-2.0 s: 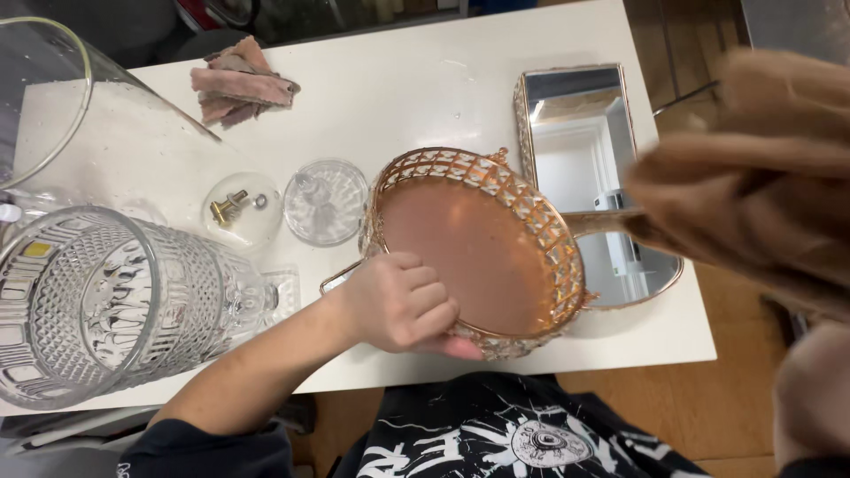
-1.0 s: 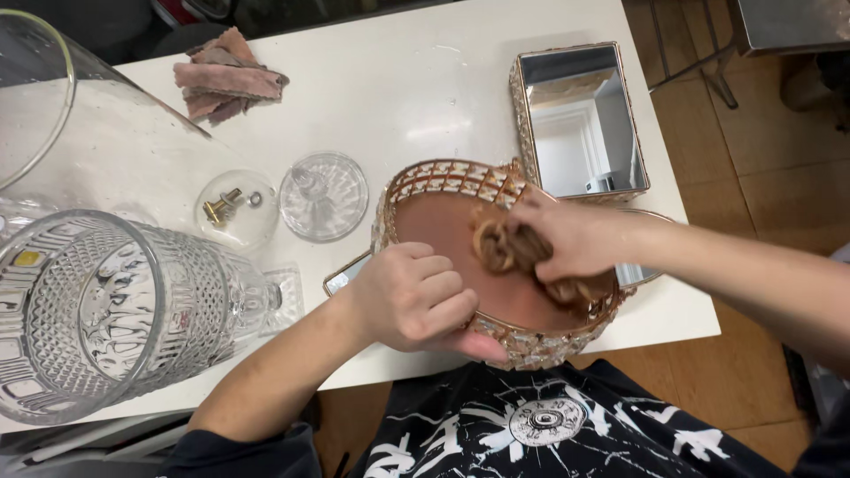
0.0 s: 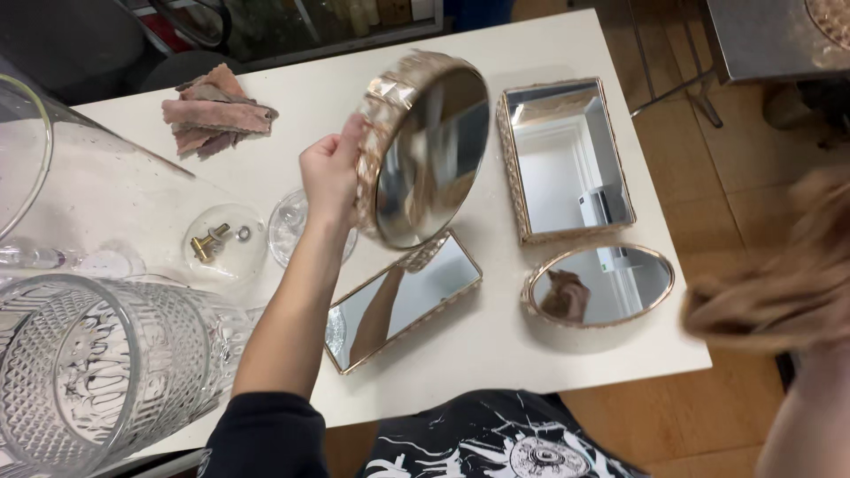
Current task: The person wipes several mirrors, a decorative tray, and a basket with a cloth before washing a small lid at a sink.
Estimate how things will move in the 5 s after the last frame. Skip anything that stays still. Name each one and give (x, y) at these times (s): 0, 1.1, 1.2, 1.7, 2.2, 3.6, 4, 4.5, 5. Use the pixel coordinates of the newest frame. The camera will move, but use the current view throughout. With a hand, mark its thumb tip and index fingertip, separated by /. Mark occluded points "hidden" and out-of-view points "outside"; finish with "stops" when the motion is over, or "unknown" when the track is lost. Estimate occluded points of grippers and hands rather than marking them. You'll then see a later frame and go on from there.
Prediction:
brown cleaning cloth: (777, 279) (647, 406) (651, 421) outside outside outside outside outside outside
round copper-rimmed mirror tray: (422, 149) (395, 134) (395, 134) (395, 134) hidden hidden hidden hidden hidden
left hand: (362, 121)/(368, 153) (325, 191)/(351, 199) (337, 192)/(350, 194) (606, 360)/(612, 370) (798, 473)/outside outside outside outside outside
right hand: (813, 285)/outside (665, 403)/(690, 385) (668, 418)/(696, 401) outside outside outside outside outside outside

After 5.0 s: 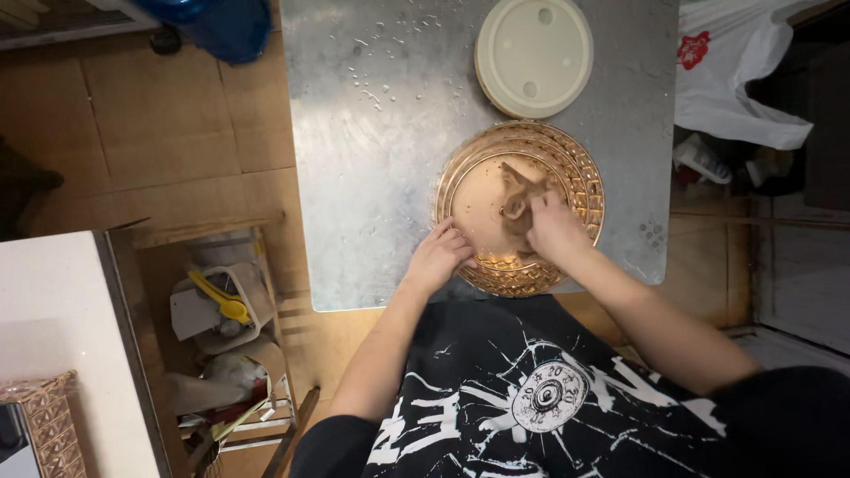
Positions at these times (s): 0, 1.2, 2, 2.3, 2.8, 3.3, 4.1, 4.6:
brown cleaning cloth: (522, 206) (481, 247) (527, 235) (507, 204) (497, 216) (485, 217) (517, 203) (530, 190)
left hand: (471, 264)/(469, 254) (463, 257)/(470, 240) (479, 269)/(473, 257) (481, 270)/(474, 253) (470, 266)/(467, 248) (452, 239)/(453, 225) (457, 249)/(455, 233) (458, 259)/(456, 243)
right hand: (538, 223)/(529, 200) (488, 219)/(478, 214) (529, 237)/(523, 222) (495, 243)/(498, 205) (487, 229)/(476, 211) (499, 250)/(479, 238) (517, 212)/(507, 200) (539, 192)/(538, 174)

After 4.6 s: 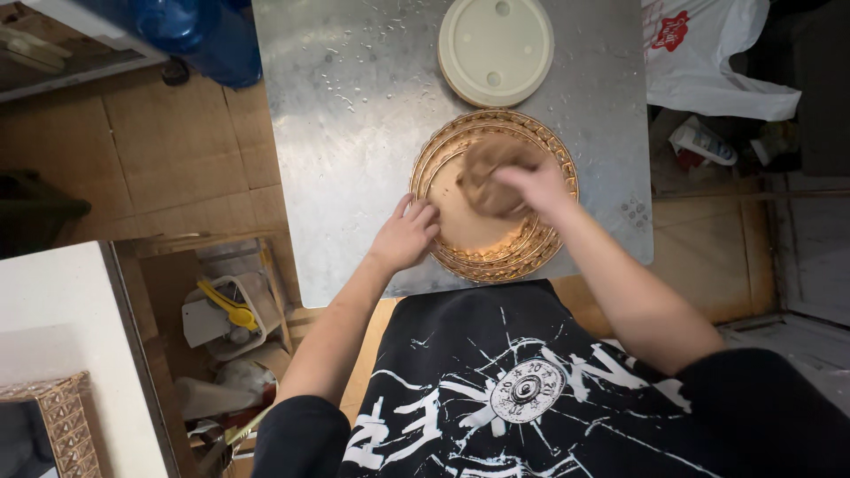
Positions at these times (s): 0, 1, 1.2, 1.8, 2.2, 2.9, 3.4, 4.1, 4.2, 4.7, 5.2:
brown cleaning cloth: (494, 175) (677, 212) (688, 200) (673, 144) (548, 109) (478, 142) (565, 278) (626, 224) (636, 226) (663, 199) (531, 188)
small round gold mirror tray: (483, 202) (483, 196) (494, 178) (591, 217) (536, 212) (328, 139) (338, 71) (344, 42) stops
medium round gold mirror tray: (490, 198) (490, 198) (490, 198) (490, 198) (490, 198) (490, 198) (490, 198) (477, 198) stops
left hand: (433, 248)/(430, 233) (516, 244)/(500, 246) (531, 189)/(500, 206) (552, 233)/(582, 259) (505, 246)/(539, 275) (251, 151)/(285, 135) (267, 103)/(302, 85) (503, 255)/(498, 238) (512, 261)/(506, 246) (513, 268)/(505, 265) (498, 272)/(477, 250)
right hand: (502, 176)/(501, 159) (689, 206)/(703, 186) (701, 195)/(713, 173) (651, 174)/(660, 120) (539, 140)/(518, 129) (528, 148)/(509, 136) (597, 292)/(595, 271) (647, 229)/(641, 220) (659, 228)/(650, 218) (694, 191)/(681, 180) (561, 152)/(531, 155)

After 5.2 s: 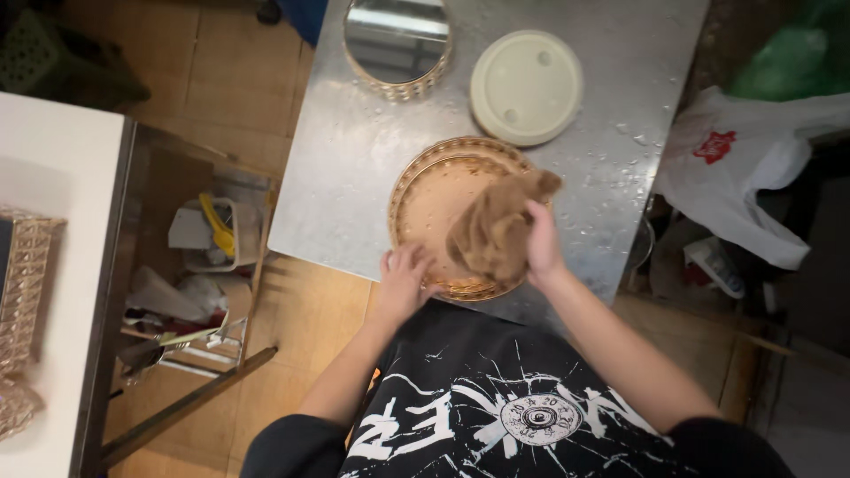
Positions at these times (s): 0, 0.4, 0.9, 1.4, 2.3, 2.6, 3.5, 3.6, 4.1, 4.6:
brown cleaning cloth: (497, 226) (455, 189) (431, 226) (463, 203) (448, 194) (480, 208) (435, 239) (454, 208) (479, 211) (487, 223)
left hand: (442, 291)/(433, 263) (424, 291)/(417, 276) (415, 282)/(408, 271) (411, 279)/(405, 269) (411, 276)/(408, 264) (412, 274)/(406, 265) (407, 269)/(408, 261) (412, 274)/(408, 263) stops
right hand: (533, 204)/(510, 197) (464, 194)/(456, 178) (425, 263)/(432, 260) (449, 207)/(444, 196) (440, 228)/(430, 198) (457, 248)/(488, 210) (429, 240)/(447, 229) (451, 227)/(469, 197) (453, 228)/(453, 201) (458, 233)/(492, 204)

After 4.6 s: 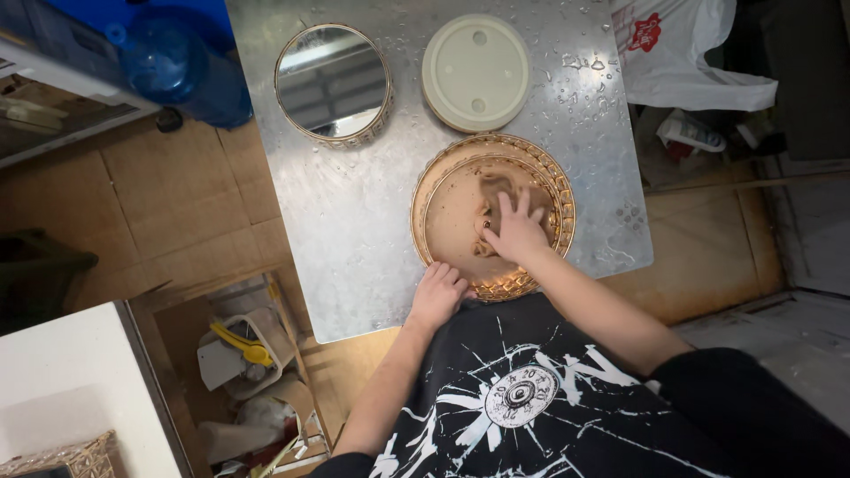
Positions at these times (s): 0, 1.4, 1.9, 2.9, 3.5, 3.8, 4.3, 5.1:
brown cleaning cloth: (507, 212) (630, 138) (700, 220) (678, 227) (633, 237) (569, 247) (368, 270) (323, 274)
medium round gold mirror tray: (489, 222) (489, 226) (491, 224) (502, 228) (541, 185) (411, 271) (301, 294) (323, 270)
left hand: (473, 294)/(460, 290) (476, 299)/(466, 286) (512, 296)/(508, 289) (533, 286)/(511, 287) (517, 182)/(515, 210) (335, 303)/(379, 279) (257, 304)/(291, 287) (272, 305)/(292, 285)
right hand: (486, 236)/(502, 193) (678, 159)/(715, 85) (739, 229)/(766, 181) (715, 199)/(692, 186) (656, 205)/(633, 199) (586, 216)/(567, 208) (406, 233)/(373, 227) (327, 317)/(324, 297)

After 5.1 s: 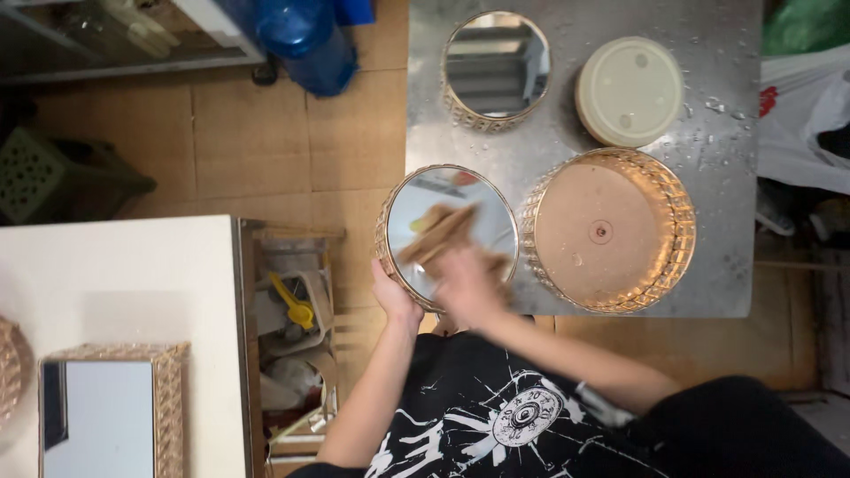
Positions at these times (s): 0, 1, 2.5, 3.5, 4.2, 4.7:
brown cleaning cloth: (449, 242) (566, 303) (608, 352) (700, 212) (595, 239) (640, 257)
medium round gold mirror tray: (449, 238) (494, 167) (598, 28) stops
left hand: (377, 262)/(399, 248) (411, 205)/(425, 181) (579, 350)/(581, 351) (553, 245)/(544, 221) (549, 246)/(536, 222) (544, 237)/(535, 217)
right hand: (442, 284)/(443, 264) (606, 306)/(600, 276) (629, 333)/(601, 326) (705, 226)/(728, 206) (573, 292)/(560, 258) (642, 292)/(632, 274)

